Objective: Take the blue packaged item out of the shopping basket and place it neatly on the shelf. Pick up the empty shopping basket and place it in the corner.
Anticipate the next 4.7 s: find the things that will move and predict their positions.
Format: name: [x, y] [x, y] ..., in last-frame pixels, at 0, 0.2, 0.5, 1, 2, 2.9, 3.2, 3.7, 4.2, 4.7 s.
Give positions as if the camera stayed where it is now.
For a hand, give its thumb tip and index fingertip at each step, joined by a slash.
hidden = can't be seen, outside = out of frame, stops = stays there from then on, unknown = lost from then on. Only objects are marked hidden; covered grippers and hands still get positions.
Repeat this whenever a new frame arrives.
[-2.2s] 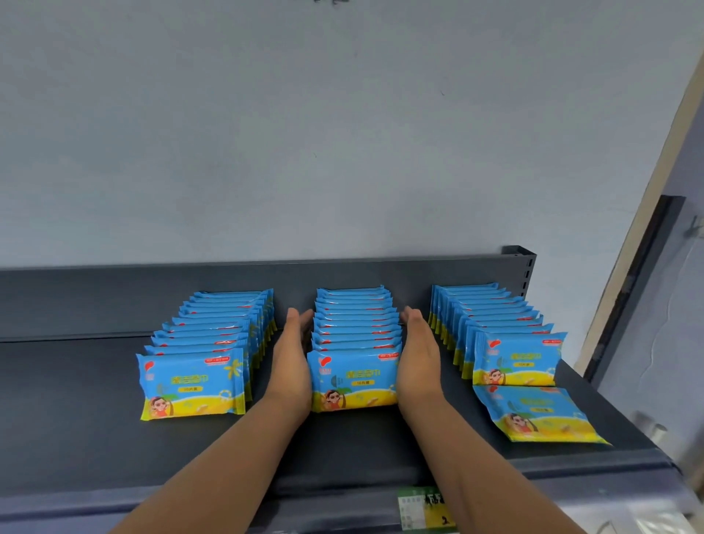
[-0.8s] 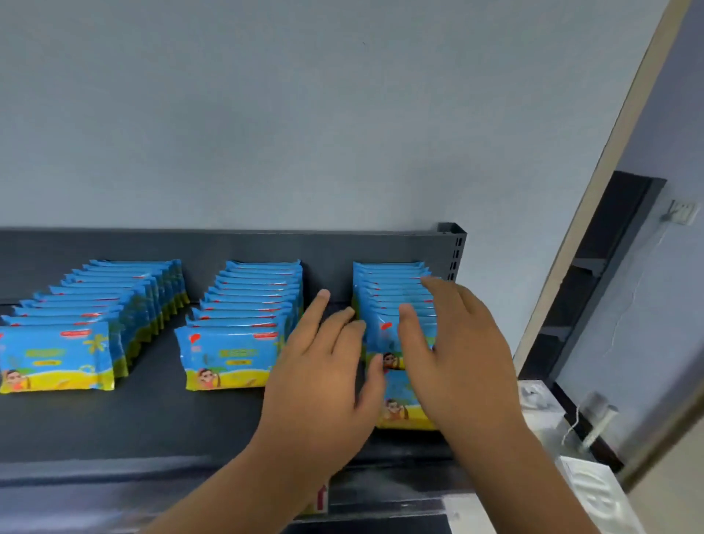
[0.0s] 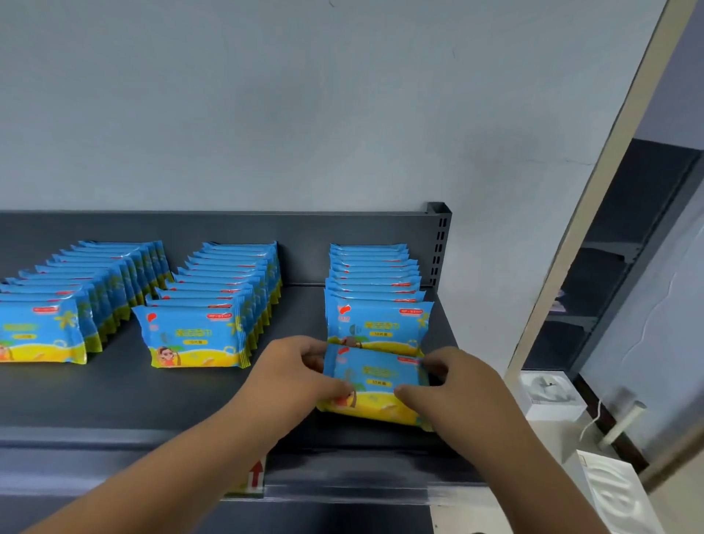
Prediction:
blue and yellow wipes pack: [375, 384] [378, 372] [377, 338] stops
left hand: [355, 394]/[344, 359] [343, 384]/[334, 342] [333, 329]/[332, 320] [302, 293]/[312, 287] [321, 265]/[356, 271] [308, 253]/[340, 254] [327, 237]/[307, 200] [72, 277]/[57, 280] outside outside
right hand: [394, 386]/[414, 361] [400, 376]/[422, 323] [401, 332]/[418, 292] [441, 294]/[459, 280] [435, 264]/[397, 272] [435, 255]/[409, 259] [407, 242]/[416, 227] [86, 265]/[120, 243] outside outside

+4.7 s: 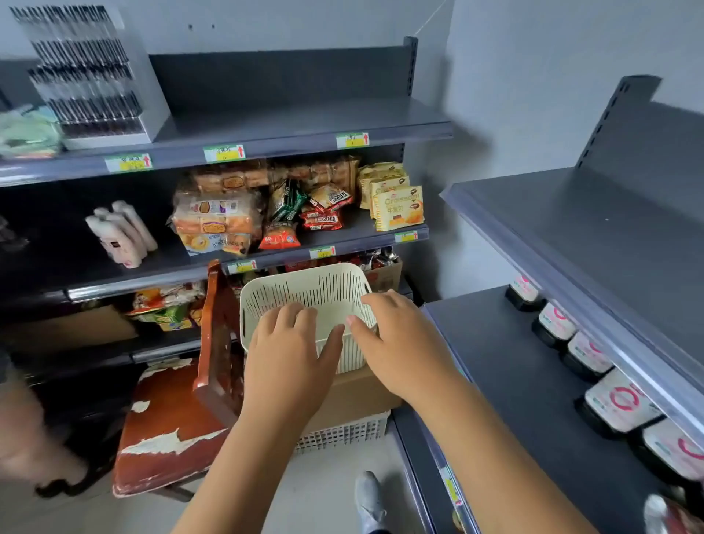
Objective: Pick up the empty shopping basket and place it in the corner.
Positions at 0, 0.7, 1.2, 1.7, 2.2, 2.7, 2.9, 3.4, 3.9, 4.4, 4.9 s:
cream slotted plastic basket: [316, 312] [310, 305] [305, 312] [301, 268] [311, 302] [407, 502] outside hidden hidden hidden hidden
left hand: [338, 326]/[313, 316] [276, 282]/[268, 277] [246, 293]/[253, 287] [241, 250]/[248, 246] [262, 260]/[274, 249] [376, 376]/[393, 379] outside unknown
right hand: [352, 314]/[363, 308] [348, 268]/[355, 266] [363, 277]/[356, 276] [370, 247]/[365, 246] [401, 315]/[402, 317] outside unknown

